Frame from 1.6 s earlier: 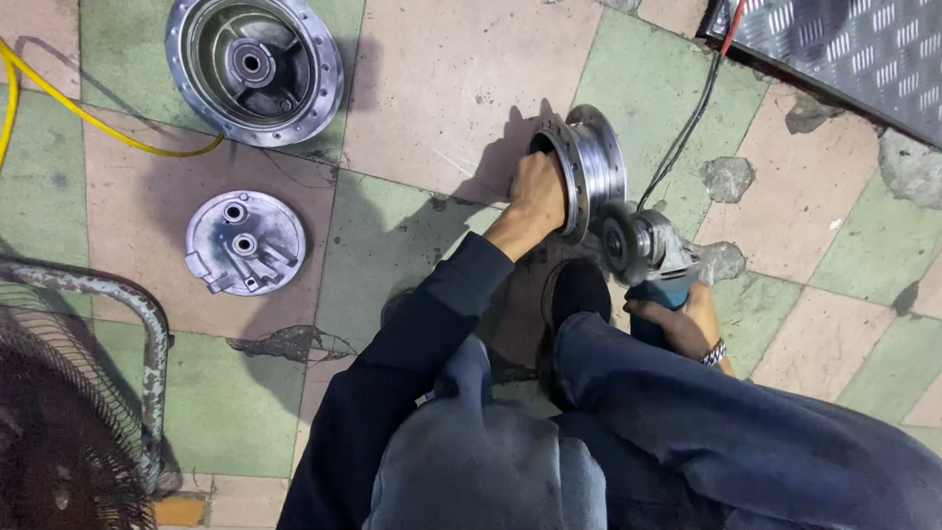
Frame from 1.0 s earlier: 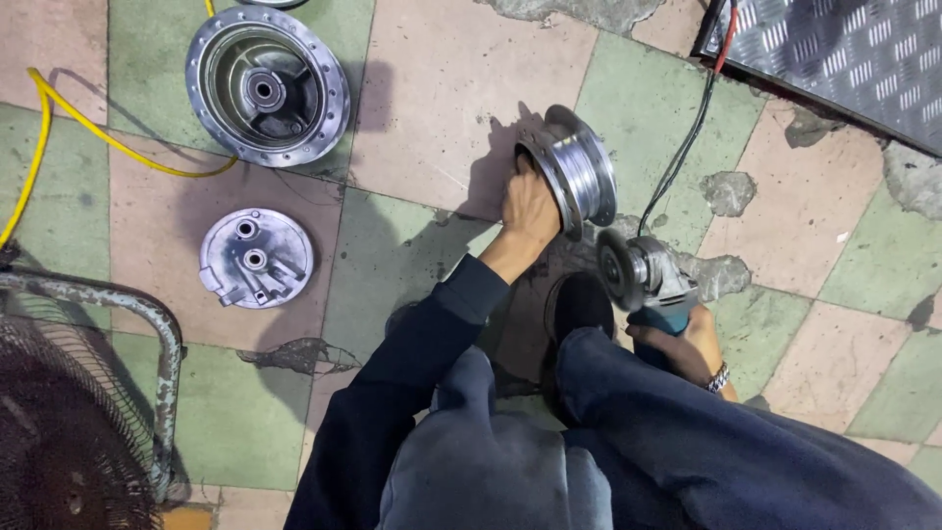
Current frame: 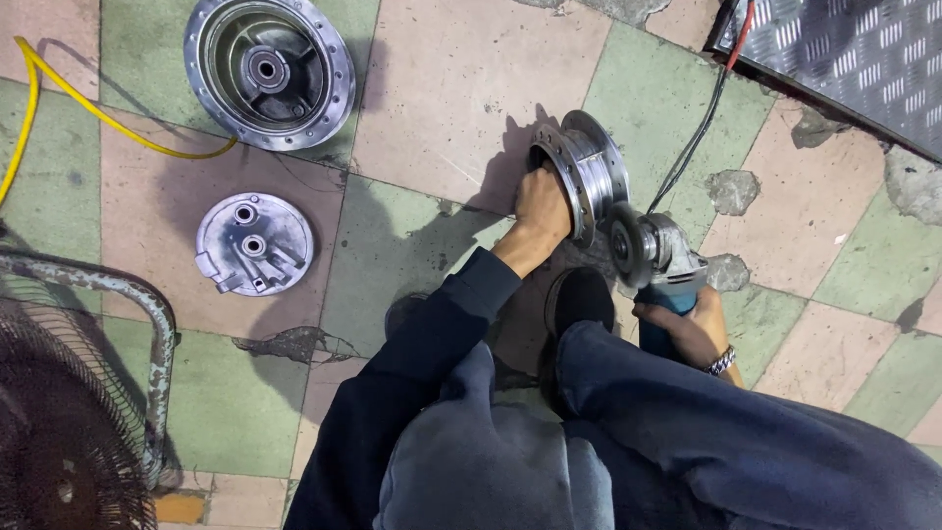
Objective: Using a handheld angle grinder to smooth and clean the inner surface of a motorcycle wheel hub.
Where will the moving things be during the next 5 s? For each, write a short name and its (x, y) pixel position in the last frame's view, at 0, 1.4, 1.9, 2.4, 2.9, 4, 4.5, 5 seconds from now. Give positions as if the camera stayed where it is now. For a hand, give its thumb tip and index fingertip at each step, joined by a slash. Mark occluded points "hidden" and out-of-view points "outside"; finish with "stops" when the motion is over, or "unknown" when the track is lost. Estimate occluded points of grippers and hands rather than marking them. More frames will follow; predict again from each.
small silver wheel hub: (583, 178) (590, 189) (589, 189) (588, 184) (590, 183) (591, 198) (600, 210) (595, 186)
teal angle grinder: (664, 275) (674, 274) (672, 279) (665, 281) (671, 272) (674, 270) (690, 253) (691, 292)
left hand: (570, 180)/(563, 187) (572, 194)/(565, 194) (572, 195)/(565, 199) (570, 191)/(562, 191) (568, 193)/(563, 199) (571, 205)/(565, 213) (578, 213)/(572, 218) (575, 193)/(567, 191)
right hand: (633, 306)/(651, 287) (634, 297)/(657, 280) (634, 305)/(652, 288) (635, 314)/(656, 304) (632, 296)/(653, 281) (634, 294)/(657, 279) (655, 278)/(679, 258) (661, 323)/(682, 295)

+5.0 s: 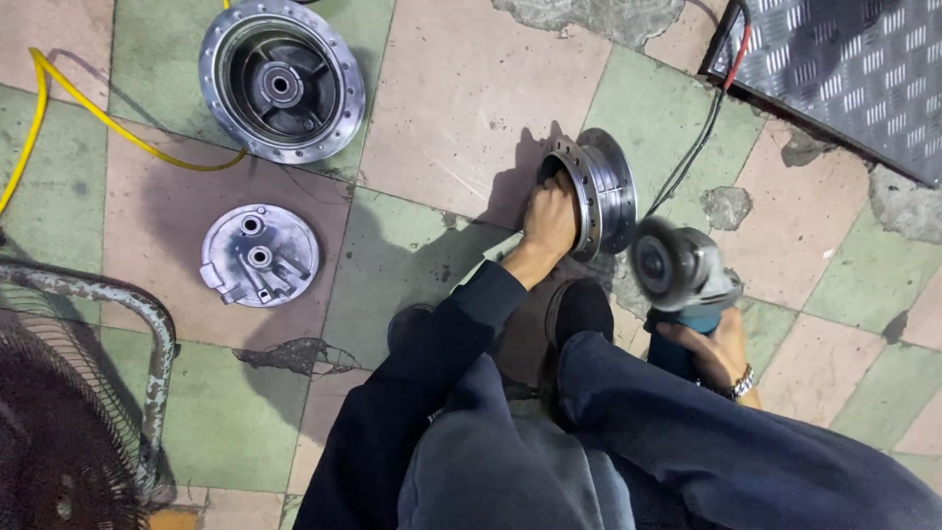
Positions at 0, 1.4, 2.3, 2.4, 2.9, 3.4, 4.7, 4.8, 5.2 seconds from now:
small silver wheel hub: (593, 194) (600, 218) (600, 219) (598, 216) (595, 217) (588, 184) (581, 192) stops
teal angle grinder: (687, 300) (682, 271) (679, 270) (680, 268) (678, 268) (680, 272) (656, 265) stops
left hand: (573, 201)/(566, 199) (582, 213)/(572, 214) (579, 214)/(568, 216) (578, 213)/(569, 218) (580, 215)/(566, 211) (571, 187)/(560, 173) (571, 195)/(564, 197) stops
right hand: (657, 330)/(677, 303) (649, 299)/(673, 279) (649, 299)/(669, 276) (648, 300)/(670, 276) (641, 297)/(665, 278) (653, 300)/(670, 273) (626, 289)/(640, 274) stops

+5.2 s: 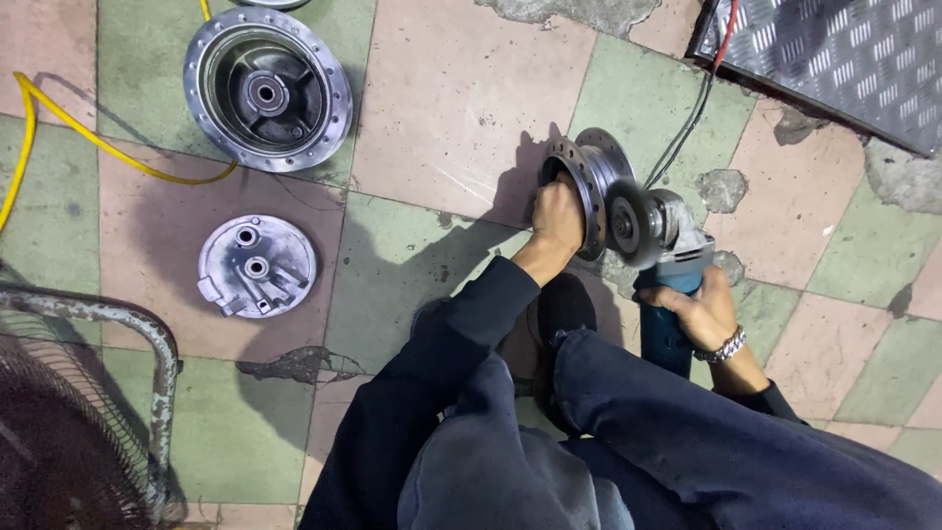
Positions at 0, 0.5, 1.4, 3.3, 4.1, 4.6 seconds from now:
teal angle grinder: (671, 264) (679, 284) (671, 264) (701, 263) (679, 283) (665, 285)
right hand: (639, 289)/(655, 278) (651, 311)/(666, 299) (642, 286)/(658, 284) (681, 305)/(685, 282) (669, 314)/(665, 290) (636, 311)/(646, 284)

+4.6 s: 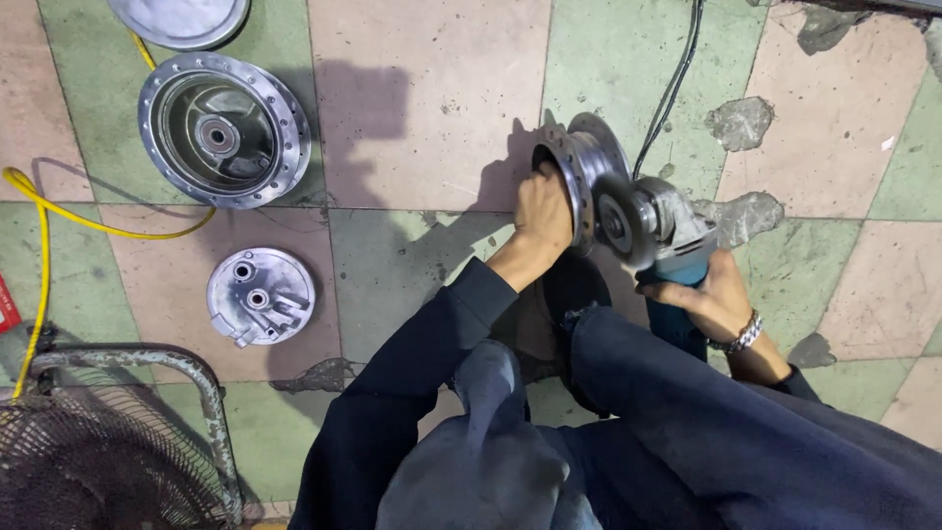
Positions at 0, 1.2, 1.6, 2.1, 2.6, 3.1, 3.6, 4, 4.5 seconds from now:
small silver wheel hub: (583, 180) (537, 160) (541, 157) (550, 146) (570, 150) (569, 149) (560, 146) (569, 157) (572, 156)
teal angle grinder: (671, 259) (690, 269) (681, 273) (667, 255) (675, 245) (677, 241) (660, 254) (670, 249) (674, 247)
left hand: (572, 188)/(557, 184) (541, 167)/(530, 175) (538, 161)/(529, 167) (544, 160)/(539, 167) (550, 162)/(545, 167) (549, 156)/(547, 163) (544, 149)/(539, 154) (552, 161)/(543, 165) (555, 164)/(548, 172)
right hand: (640, 293)/(652, 259) (662, 310)/(670, 274) (660, 310)/(668, 275) (634, 297)/(650, 267) (641, 285)/(662, 260) (638, 275)/(665, 252) (629, 291)/(657, 264) (639, 285)/(662, 257) (642, 283)/(662, 254)

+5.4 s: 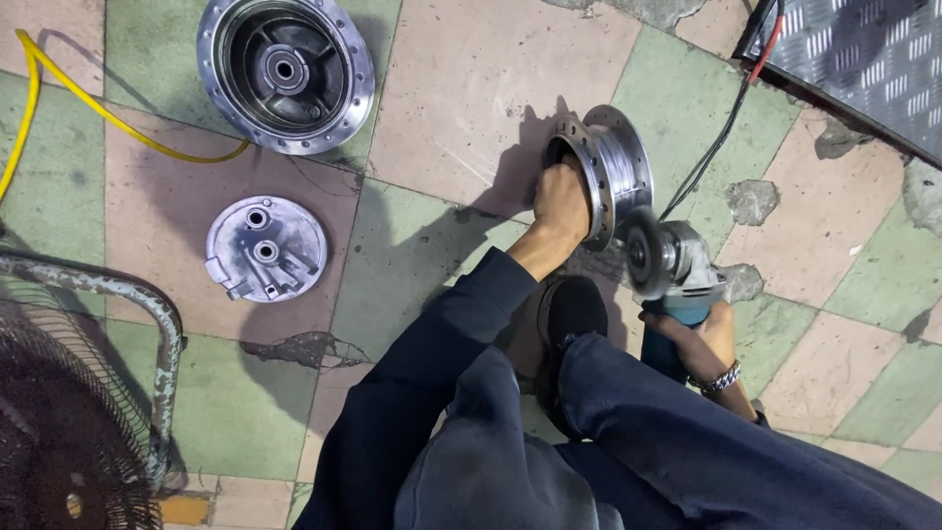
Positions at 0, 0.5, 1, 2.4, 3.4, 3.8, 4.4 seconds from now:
small silver wheel hub: (603, 175) (610, 178) (610, 163) (629, 174) (607, 195) (585, 196) (590, 181)
teal angle grinder: (679, 289) (685, 282) (676, 281) (704, 265) (691, 285) (685, 293) (654, 283)
left hand: (584, 180)/(577, 185) (588, 182)/(586, 190) (595, 176)/(587, 175) (599, 188)/(594, 187) (596, 199)/(589, 188) (587, 201)/(576, 192) (590, 186)/(573, 191)
right hand: (644, 322)/(663, 295) (646, 311)/(668, 294) (649, 313)/(670, 286) (679, 303)/(693, 275) (676, 325)/(687, 268) (663, 332)/(666, 281) (631, 322)/(647, 288)

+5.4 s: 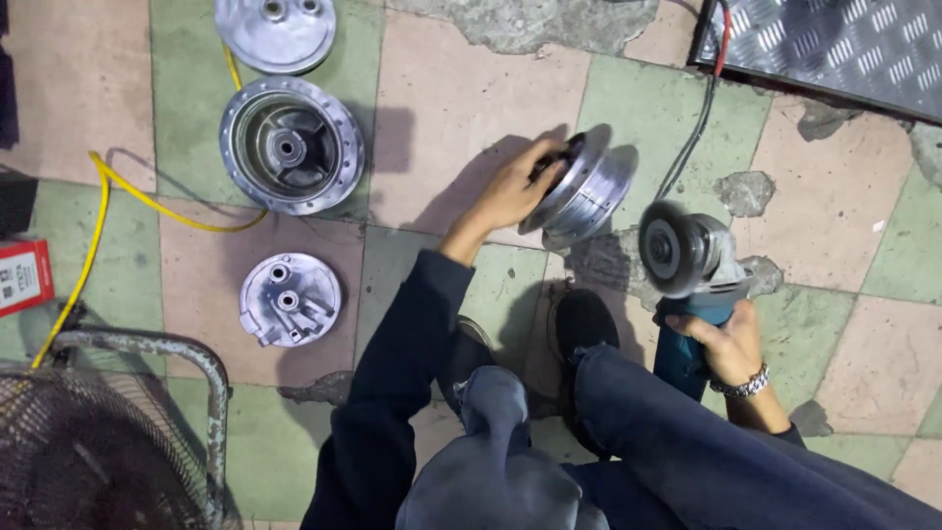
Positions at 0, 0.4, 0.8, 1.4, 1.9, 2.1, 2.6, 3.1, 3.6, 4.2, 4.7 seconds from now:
small silver wheel hub: (580, 187) (575, 211) (576, 211) (590, 201) (596, 196) (599, 195) (592, 189) (596, 193) stops
teal angle grinder: (698, 289) (693, 291) (680, 297) (671, 288) (673, 289) (674, 288) (668, 299) (669, 292) (675, 288) (677, 286) (690, 297)
left hand: (556, 169)/(566, 151) (548, 218)/(535, 198) (549, 207)/(546, 198) (567, 196)/(561, 189) (567, 192)/(563, 192) (567, 187)/(562, 187) (554, 182)/(556, 178) (566, 188)/(561, 182) stops
right hand: (668, 324)/(681, 298) (662, 325)/(675, 299) (651, 329)/(664, 298) (640, 320)/(658, 297) (641, 323)/(658, 298) (638, 320)/(659, 296) (635, 335)/(659, 305) (642, 322)/(662, 297) (644, 320)/(663, 298) (647, 317)/(661, 305) (666, 333)/(681, 312)

